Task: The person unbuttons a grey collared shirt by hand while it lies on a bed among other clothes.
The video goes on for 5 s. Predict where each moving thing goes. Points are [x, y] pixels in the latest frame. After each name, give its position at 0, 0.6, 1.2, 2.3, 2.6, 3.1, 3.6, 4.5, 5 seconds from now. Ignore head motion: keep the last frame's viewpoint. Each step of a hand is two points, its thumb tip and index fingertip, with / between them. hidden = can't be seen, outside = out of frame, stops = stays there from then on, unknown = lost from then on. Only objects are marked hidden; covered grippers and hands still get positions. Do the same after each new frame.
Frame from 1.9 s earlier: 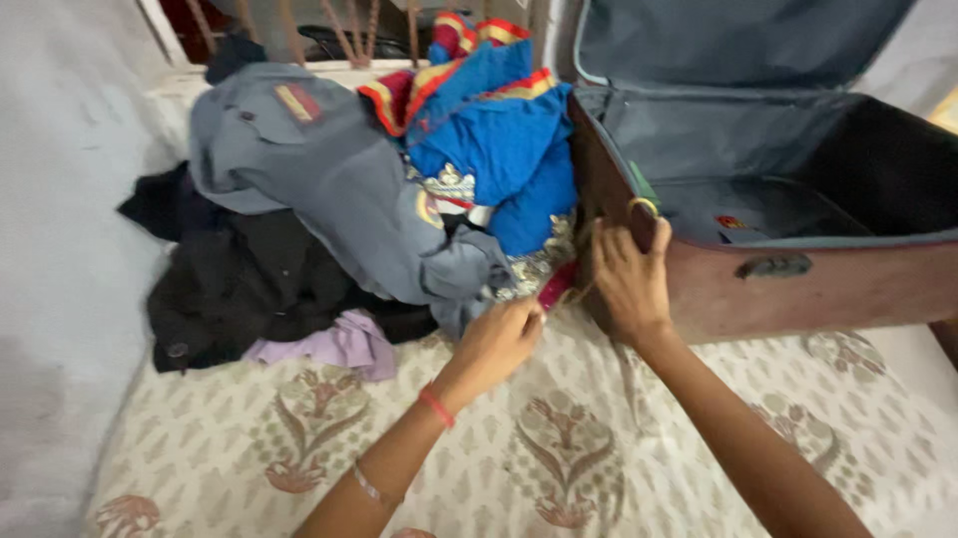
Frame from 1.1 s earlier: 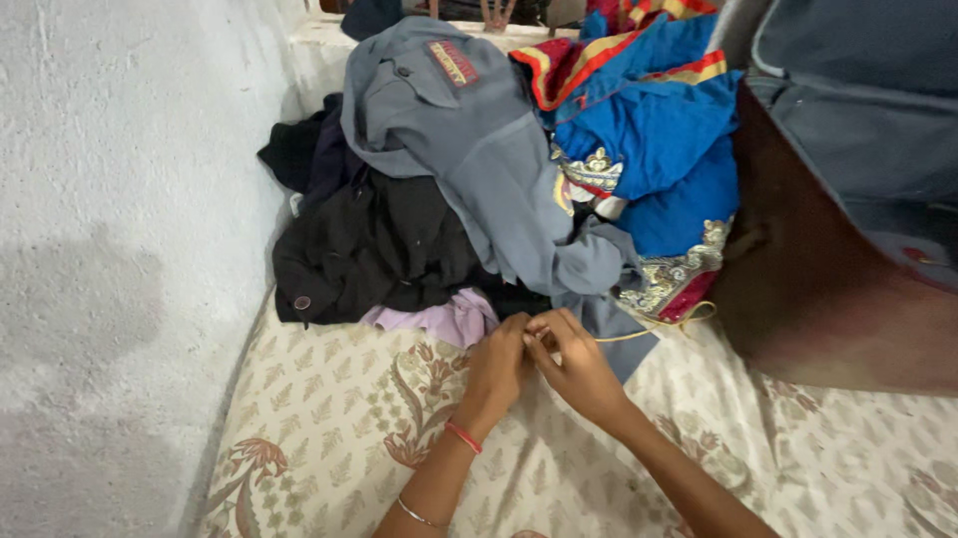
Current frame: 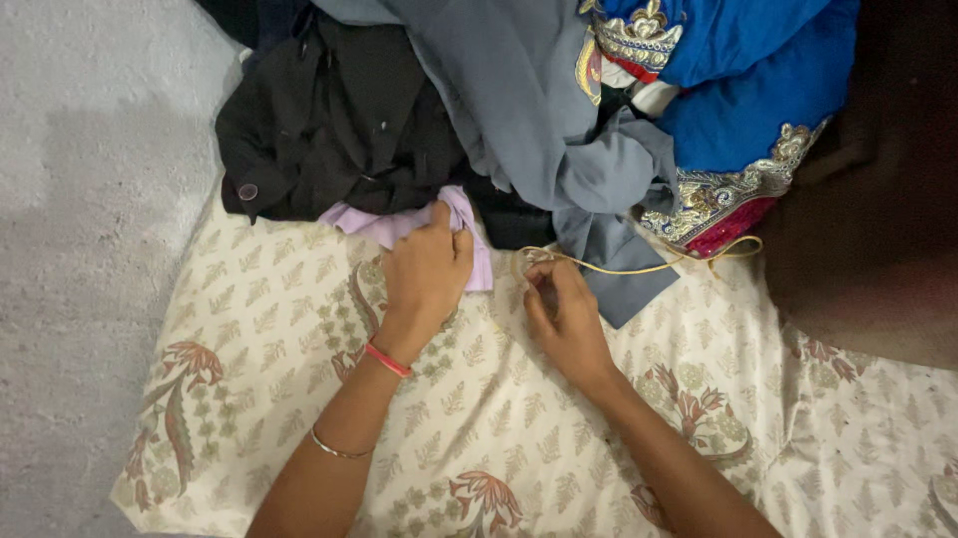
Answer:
grey collared shirt: [531, 112] [531, 112] [531, 112] [531, 112] [531, 112] [531, 112] [483, 82] [507, 113] [513, 217]
lilac cloth: [412, 227] [409, 225] [379, 223] [391, 226] [405, 230] [429, 233] [326, 217] stops
thin golden cord: [651, 269] [666, 323] [604, 329] [657, 297] [671, 292] [779, 293] stops
left hand: [462, 230]/[445, 223] [513, 259]/[509, 221] [471, 242]/[434, 197] [464, 212]/[462, 225] [477, 225]/[470, 231] [524, 257]/[513, 256] [441, 186]/[441, 176] [556, 320]/[567, 300] [397, 171]/[323, 122]
right hand: [531, 291]/[535, 275] [519, 291]/[521, 264] [516, 295]/[522, 272] [519, 288]/[527, 264] [516, 284]/[526, 259] [563, 222]/[590, 177] [513, 304]/[519, 287] [574, 247]/[585, 200] [546, 338]/[527, 334]

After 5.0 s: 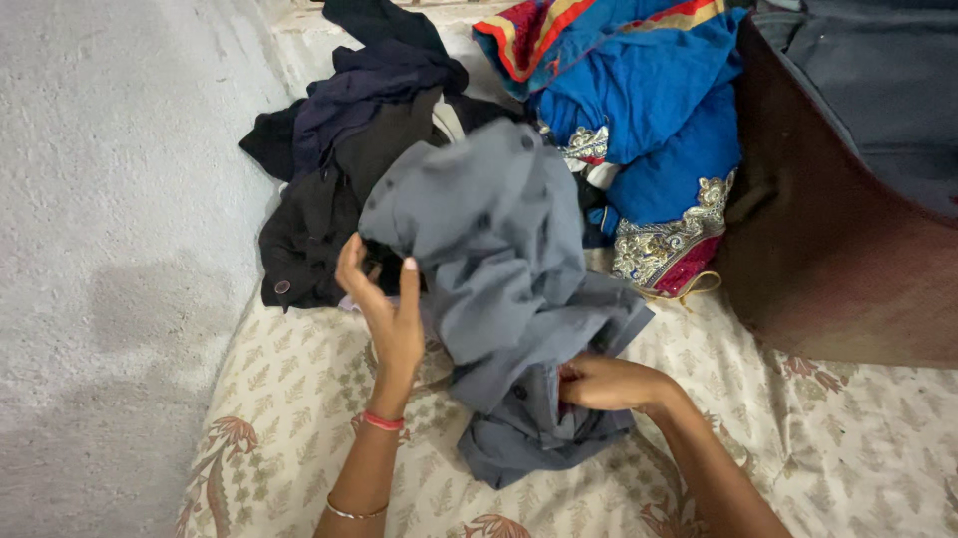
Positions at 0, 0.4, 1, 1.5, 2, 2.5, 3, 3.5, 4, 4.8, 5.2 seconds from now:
grey collared shirt: [501, 284] [515, 293] [537, 289] [567, 314] [532, 297] [530, 312] [525, 319] [516, 309] [517, 319] [501, 317] [500, 334]
left hand: [414, 264]/[358, 235] [441, 278]/[382, 238] [348, 298]/[335, 283] [500, 312]/[484, 276] [323, 276]/[330, 272] [393, 283]/[414, 272] [478, 326]/[448, 340] [431, 297]/[425, 314] [368, 287]/[396, 272] [523, 401]/[504, 411] [483, 435]/[502, 441]
right hand: [558, 395]/[541, 395] [569, 334]/[547, 374] [679, 275]/[667, 277] [721, 278]/[726, 270] [741, 274]/[724, 297] [538, 352]/[548, 292] [538, 359]/[552, 332] [539, 357]/[563, 286] [529, 359]/[546, 360] [551, 380]/[524, 335] [569, 352]/[560, 308]

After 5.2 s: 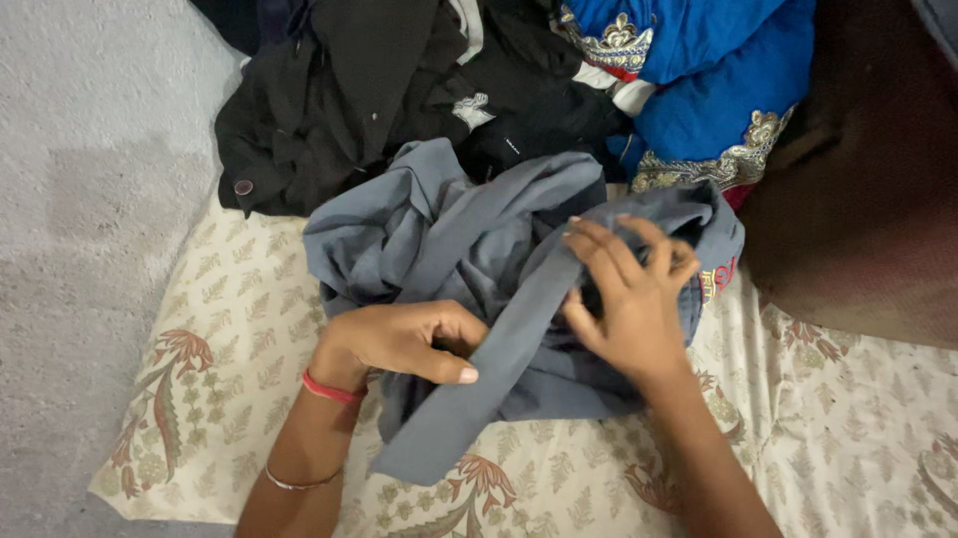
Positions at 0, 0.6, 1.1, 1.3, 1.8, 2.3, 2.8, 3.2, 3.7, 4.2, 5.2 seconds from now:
grey collared shirt: [516, 284] [517, 283] [513, 283] [512, 284] [517, 283] [542, 283] [524, 282] [538, 278] [492, 274] [501, 281] [498, 273]
left hand: [469, 380]/[489, 386] [469, 360]/[508, 355] [474, 368]/[511, 356] [479, 370]/[514, 358] [474, 374]/[517, 354] [432, 231]/[443, 189] [466, 274]/[445, 249] [542, 187]/[518, 180] [583, 274]/[594, 236] [558, 247]/[540, 238] [518, 216]/[481, 187]
right hand: [576, 295]/[574, 243] [649, 282]/[615, 247] [666, 283]/[615, 236] [644, 282]/[602, 257] [662, 277]/[631, 240] [723, 224]/[739, 227] [673, 261]/[704, 225] [676, 237]/[713, 230] [644, 278]/[610, 235] [649, 299]/[604, 265] [620, 281]/[648, 208]

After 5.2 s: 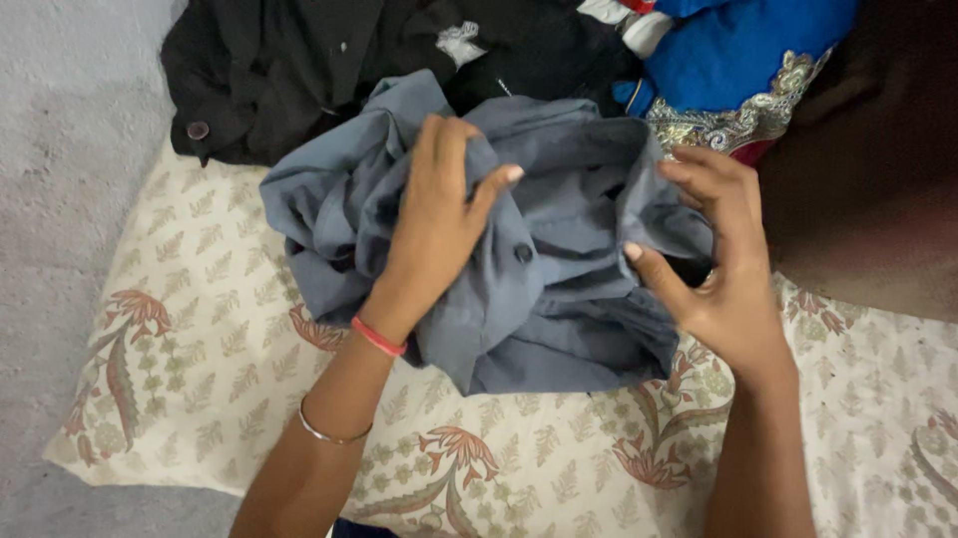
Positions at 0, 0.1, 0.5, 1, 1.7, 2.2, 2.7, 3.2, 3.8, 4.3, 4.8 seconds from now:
grey collared shirt: [494, 239] [494, 237] [476, 223] [479, 229] [483, 229] [497, 220] [509, 228] [529, 234] [499, 235] [498, 228] [502, 224]
left hand: [517, 174]/[475, 139] [504, 161]/[462, 126] [566, 247]/[539, 228] [520, 300]/[517, 265] [543, 207]/[541, 202] [444, 148]/[482, 145] [545, 232]/[528, 226] [537, 277]/[522, 245] [560, 281]/[535, 264] [564, 311]/[533, 272] [553, 299]/[538, 261]
right hand: [630, 250]/[669, 167] [637, 243]/[677, 173] [658, 212]/[683, 219] [626, 281]/[624, 236] [550, 301]/[556, 257] [598, 265]/[628, 246] [665, 217]/[704, 232] [712, 214]/[748, 193] [598, 264]/[606, 268] [581, 285]/[580, 271] [584, 282]/[587, 265]

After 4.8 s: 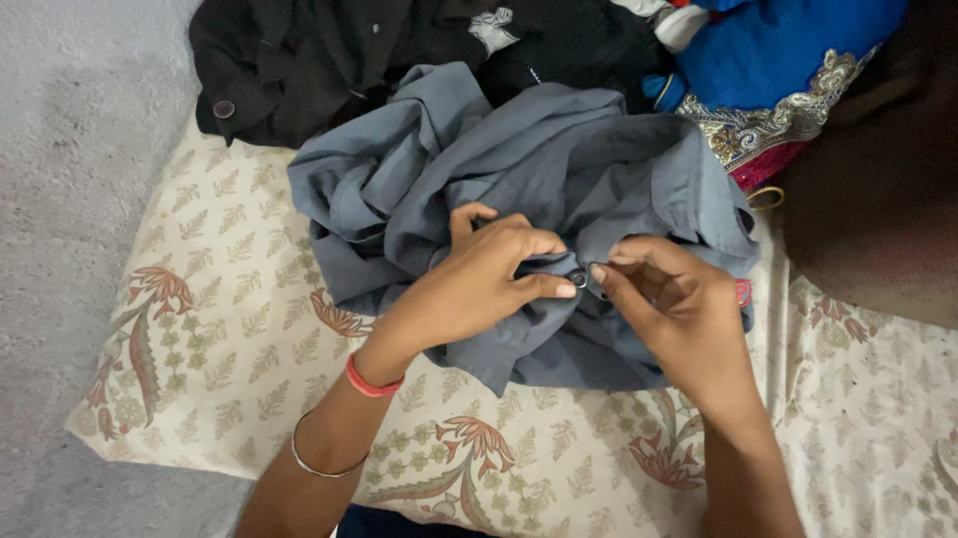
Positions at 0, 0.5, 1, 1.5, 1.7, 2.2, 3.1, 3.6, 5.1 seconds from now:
left hand: [571, 297]/[557, 256] [561, 291]/[542, 250] [562, 289]/[549, 258] [567, 287]/[548, 248] [568, 272]/[551, 236] [565, 265]/[550, 221] [564, 254]/[544, 218] [557, 259]/[545, 218] [568, 281]/[546, 228]
right hand: [604, 281]/[607, 263] [614, 273]/[603, 258] [588, 287]/[600, 259] [577, 287]/[629, 268] [573, 277]/[628, 273] [581, 274]/[641, 265] [576, 277]/[644, 276] [582, 276]/[641, 286] [577, 273]/[600, 262]

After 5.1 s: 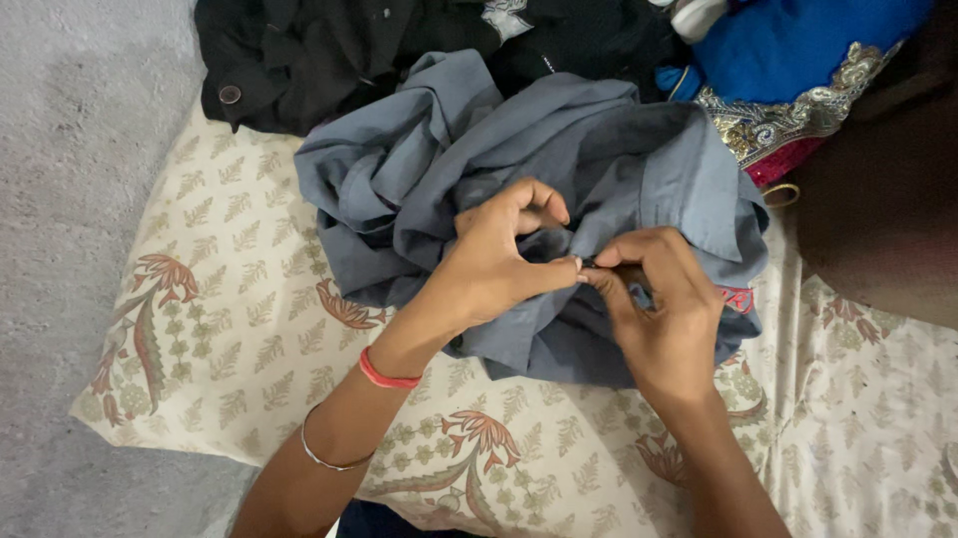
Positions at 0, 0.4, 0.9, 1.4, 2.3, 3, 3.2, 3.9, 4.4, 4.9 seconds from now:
grey collared shirt: [527, 206] [526, 206] [524, 206] [527, 205] [527, 207] [529, 205] [527, 208] [534, 229] [577, 222] [531, 227]
left hand: [578, 274]/[557, 221] [578, 278]/[553, 232] [590, 282]/[574, 238] [580, 270]/[566, 237] [571, 261]/[561, 229] [590, 282]/[584, 239] [593, 288]/[586, 239] [511, 195]/[475, 170] [401, 114]/[394, 122] [310, 122]/[307, 113]
right hand: [588, 267]/[612, 256] [589, 274]/[601, 262] [613, 260]/[611, 259] [591, 268]/[595, 259] [598, 264]/[609, 249] [621, 259]/[612, 255] [623, 257]/[615, 246] [660, 224]/[713, 211] [796, 196]/[802, 202] [652, 244]/[683, 202]

